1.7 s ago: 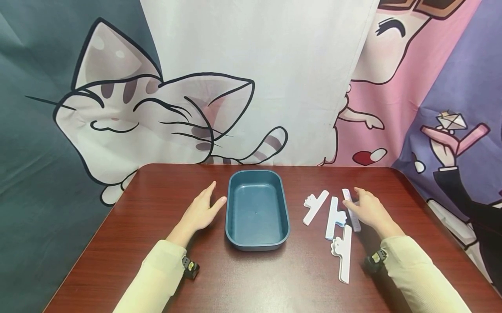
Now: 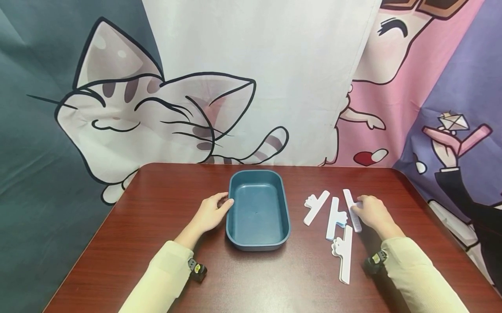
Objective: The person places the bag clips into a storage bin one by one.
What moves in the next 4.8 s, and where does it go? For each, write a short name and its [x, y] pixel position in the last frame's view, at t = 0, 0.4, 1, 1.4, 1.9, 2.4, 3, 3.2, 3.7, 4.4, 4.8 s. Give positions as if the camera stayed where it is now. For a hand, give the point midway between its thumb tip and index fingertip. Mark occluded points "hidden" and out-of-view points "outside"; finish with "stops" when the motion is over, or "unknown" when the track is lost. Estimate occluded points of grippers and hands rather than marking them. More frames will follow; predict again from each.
right hand: [357, 204] [359, 206] [359, 208] [360, 207] [362, 204] [360, 202] [361, 201] [361, 200] [358, 198] stops

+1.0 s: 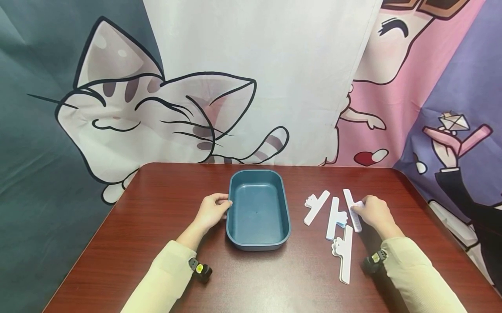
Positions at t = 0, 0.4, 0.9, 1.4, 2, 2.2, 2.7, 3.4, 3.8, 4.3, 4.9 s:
lavender bag clip: [353, 210] [353, 210] [352, 210] [352, 209] [352, 208] [352, 207] [349, 206] [348, 205] [348, 203] [347, 201] [344, 201]
right hand: [360, 208] [360, 207] [362, 204] [360, 202] [362, 201] [362, 200] [359, 198] [358, 196] [358, 194] [357, 193] [353, 193]

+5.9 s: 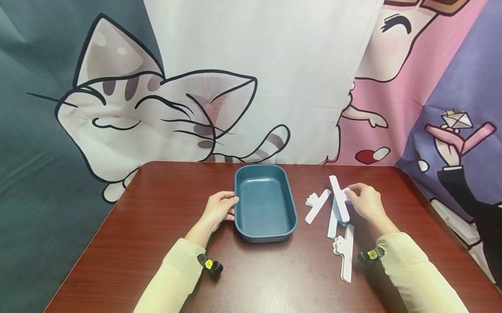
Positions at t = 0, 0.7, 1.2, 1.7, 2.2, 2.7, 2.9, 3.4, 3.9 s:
lavender bag clip: [340, 197] [332, 197] [328, 197] [324, 197] [320, 197] [315, 198] [313, 198] [310, 198] [308, 199]
right hand: [350, 190] [342, 189] [337, 189] [333, 189] [328, 188] [323, 189] [321, 190] [317, 190] [315, 192]

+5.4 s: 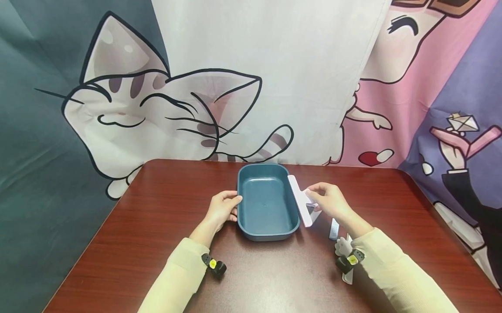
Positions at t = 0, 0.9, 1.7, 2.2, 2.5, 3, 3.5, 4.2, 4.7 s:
lavender bag clip: [300, 200] [294, 199] [289, 199] [284, 199] [282, 200] [277, 201] [273, 202] [268, 204] [265, 205]
right hand: [308, 193] [302, 192] [296, 192] [292, 193] [290, 193] [285, 195] [281, 196] [276, 198] [273, 199]

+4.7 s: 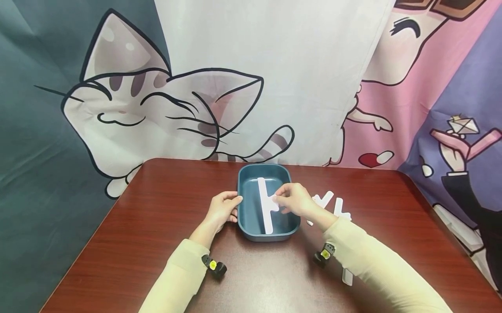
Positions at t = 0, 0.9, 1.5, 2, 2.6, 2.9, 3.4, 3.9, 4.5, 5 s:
lavender bag clip: [266, 205] [258, 206] [254, 207] [252, 208] [251, 210] stops
right hand: [274, 200] [266, 202] [262, 205] [260, 206] [260, 206] [261, 207] [260, 208] [258, 209] [257, 210] [253, 208]

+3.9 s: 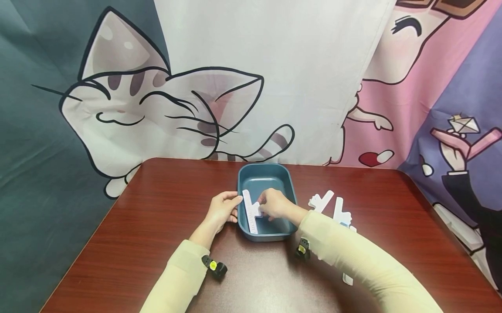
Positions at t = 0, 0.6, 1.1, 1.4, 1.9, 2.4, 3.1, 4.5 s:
right hand: [258, 209] [257, 210] [253, 208] [254, 207] [253, 208] [255, 207] [259, 208] [271, 203]

